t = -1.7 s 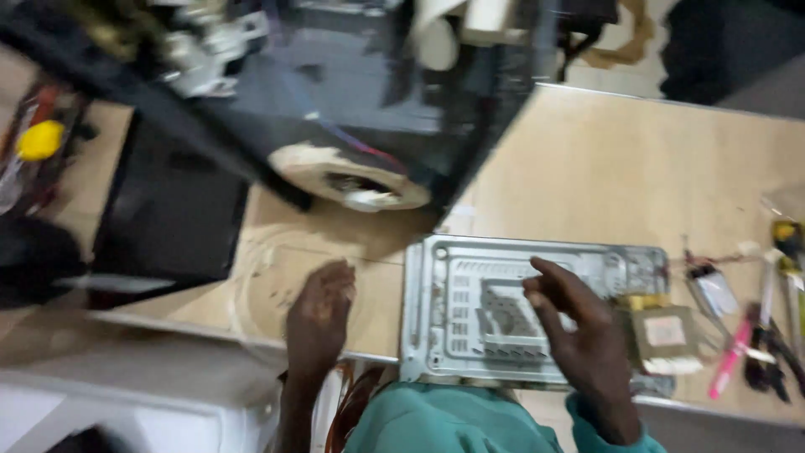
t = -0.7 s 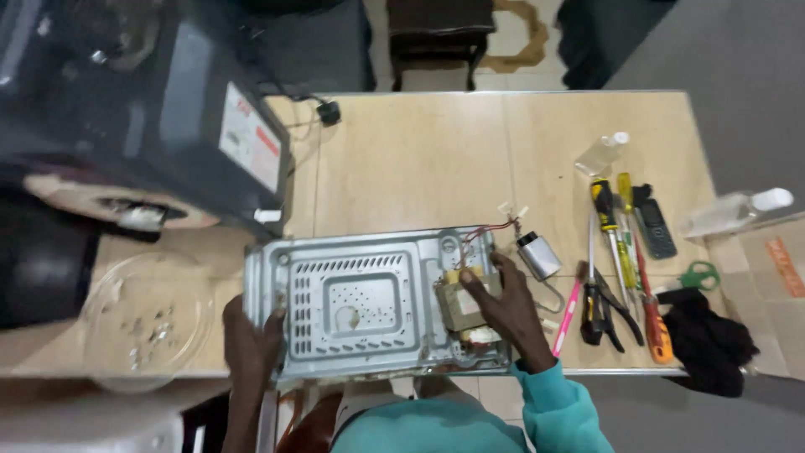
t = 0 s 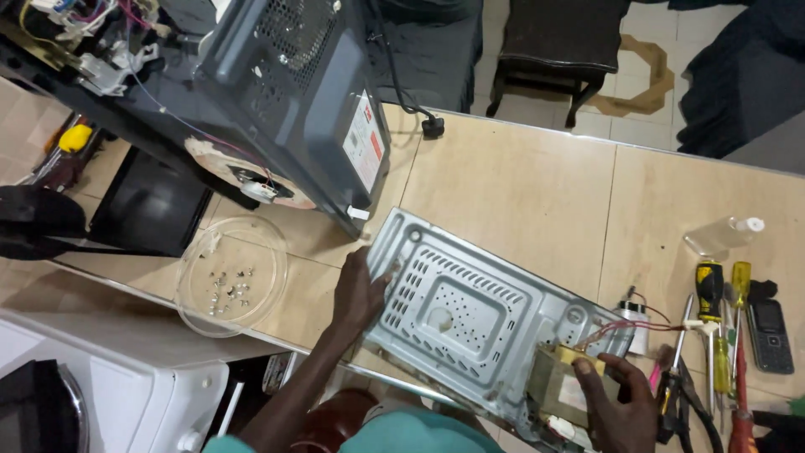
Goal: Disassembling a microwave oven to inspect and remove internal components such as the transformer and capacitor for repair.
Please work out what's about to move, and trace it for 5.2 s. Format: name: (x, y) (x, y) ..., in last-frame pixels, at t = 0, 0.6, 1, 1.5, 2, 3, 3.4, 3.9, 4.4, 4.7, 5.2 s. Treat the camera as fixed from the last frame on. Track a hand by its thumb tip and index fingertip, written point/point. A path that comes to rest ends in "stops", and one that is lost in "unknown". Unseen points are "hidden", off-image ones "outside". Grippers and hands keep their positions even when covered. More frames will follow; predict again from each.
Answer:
perforated metal base plate: (484, 330) (502, 293) (511, 280) (501, 252) (488, 248) (481, 239) stops
transformer with white fuse holder: (569, 390) (555, 370) (538, 363) (496, 334) (473, 327) (466, 329) (453, 324) (458, 322) (464, 327) (478, 322) (479, 331)
left hand: (391, 271)/(375, 251) (431, 209)/(431, 186) (468, 182)/(482, 160) (484, 164)/(510, 138) (492, 165)/(517, 136) (418, 330)/(415, 286) (424, 325)/(428, 290) (419, 326)/(422, 292) (450, 350)/(454, 314) (446, 329)/(451, 304) (448, 330)/(449, 309)
right hand: (584, 360)/(599, 358) (580, 353)/(592, 369) (562, 355)/(572, 379) (514, 347)/(523, 352) (481, 360)/(497, 351) (471, 370)/(471, 296) (468, 364)/(453, 292) (456, 355)/(484, 290) (435, 324)/(505, 309) (437, 325)/(502, 310) (453, 333)/(507, 320)

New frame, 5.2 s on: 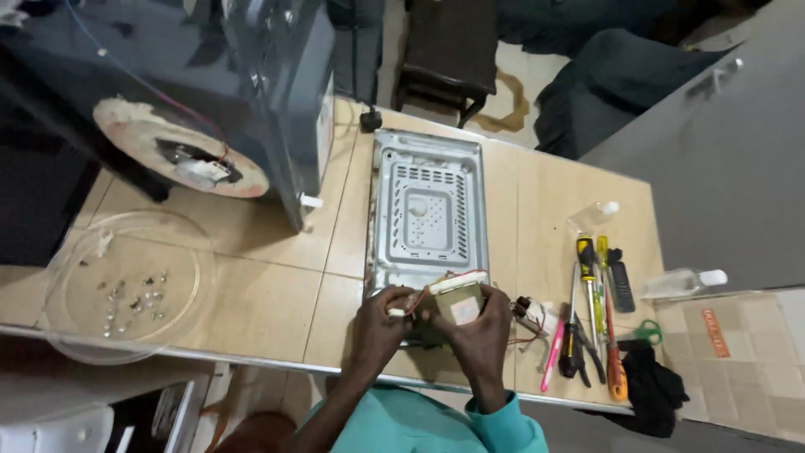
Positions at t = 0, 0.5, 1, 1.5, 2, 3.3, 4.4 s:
transformer with white fuse holder: (455, 306) (456, 309) (455, 312) (454, 312) (458, 312) (453, 306) (439, 298)
left hand: (420, 313)/(416, 293) (404, 314)/(402, 308) (407, 313)/(406, 311) (401, 293)/(412, 293) (408, 300)/(411, 301) (406, 306)/(402, 300) (433, 283)/(429, 278)
right hand: (430, 312)/(473, 294) (429, 317)/(474, 294) (428, 324)/(473, 290) (432, 319)/(470, 290) (431, 321)/(476, 294) (428, 318)/(471, 281) (465, 325)/(473, 254)

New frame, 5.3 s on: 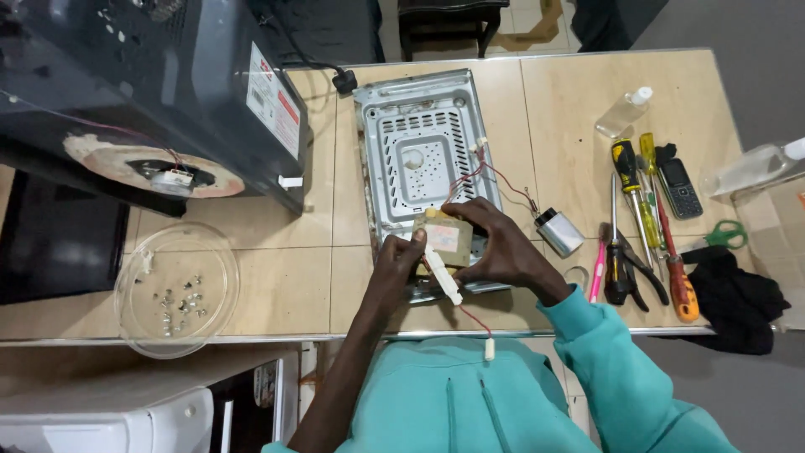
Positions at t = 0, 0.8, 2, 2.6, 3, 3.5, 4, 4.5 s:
left hand: (430, 232)/(421, 253) (434, 236)/(423, 261) (430, 242)/(409, 263) (454, 230)/(424, 262) (449, 236)/(419, 268) (445, 235)/(418, 267) (446, 241)/(417, 265) (445, 246)/(413, 257)
right hand: (450, 283)/(442, 206) (453, 285)/(449, 222) (452, 288)/(447, 226) (476, 266)/(463, 207) (500, 264)/(499, 242) (467, 245)/(469, 236) stops

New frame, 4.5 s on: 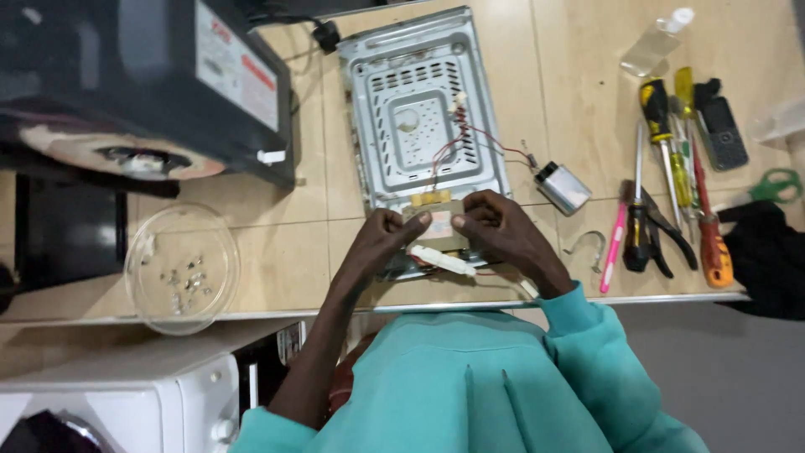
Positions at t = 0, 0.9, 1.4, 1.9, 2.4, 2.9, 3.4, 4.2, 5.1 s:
left hand: (433, 220)/(405, 230) (410, 221)/(395, 222) (395, 216)/(391, 223) (380, 232)/(392, 223) (380, 223)/(385, 217) (422, 221)/(402, 216) (427, 213)/(407, 210) (422, 207)/(396, 222) (446, 203)/(422, 199)
right hand: (454, 222)/(460, 209) (439, 219)/(441, 204) (441, 219)/(447, 204) (427, 219)/(438, 200) (437, 216)/(448, 196) (446, 229)/(472, 203) (453, 230)/(475, 212) (446, 210)/(467, 208) (421, 202)/(439, 211)

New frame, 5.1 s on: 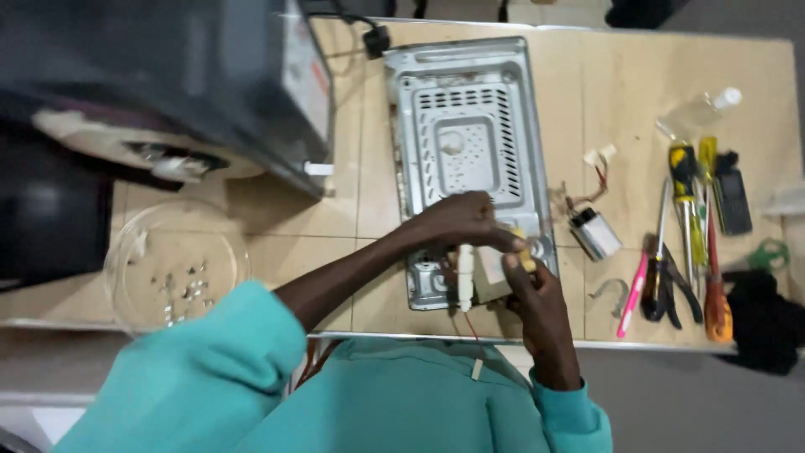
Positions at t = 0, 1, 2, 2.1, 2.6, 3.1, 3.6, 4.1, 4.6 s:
transformer with white fuse holder: (493, 268) (477, 275) (470, 256) (471, 256) (476, 254) (483, 257) (487, 260) (505, 258) (490, 262)
left hand: (521, 251)/(482, 238) (514, 257)/(471, 242) (428, 209)/(437, 203) (426, 233)/(436, 211) (427, 277)/(446, 220) (445, 283)/(456, 228) (461, 289)/(463, 230) (489, 299)/(478, 229) (469, 294)/(465, 228)
right hand: (501, 250)/(501, 254) (493, 269)/(485, 271) (485, 250)/(482, 270) (486, 249)/(484, 268) (494, 251)/(487, 269) (524, 274)/(531, 258) (563, 287)/(566, 272) (534, 280)/(555, 260) (526, 280)/(542, 258)

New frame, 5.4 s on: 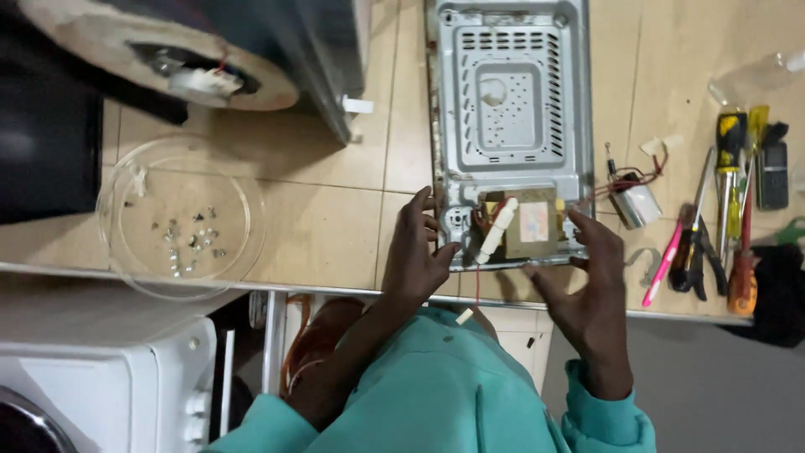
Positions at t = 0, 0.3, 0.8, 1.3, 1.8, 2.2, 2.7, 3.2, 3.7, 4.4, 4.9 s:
left hand: (456, 244)/(424, 188) (465, 228)/(450, 165) (460, 226)/(472, 190) (469, 223)/(480, 192) (486, 192)/(456, 173) (492, 189)/(455, 170) (497, 189)/(457, 170) (496, 189)/(457, 170) (497, 187)/(455, 164) (486, 186)/(450, 160) (487, 187)/(446, 160)
right hand: (527, 268)/(576, 211) (488, 262)/(540, 183) (493, 256)/(535, 183) (491, 265)/(543, 186) (512, 242)/(545, 189) (544, 275)/(566, 217) (581, 250)/(573, 227) (546, 250)/(546, 236) (551, 242)/(549, 230) (514, 269)/(564, 196) (493, 257)/(559, 194)

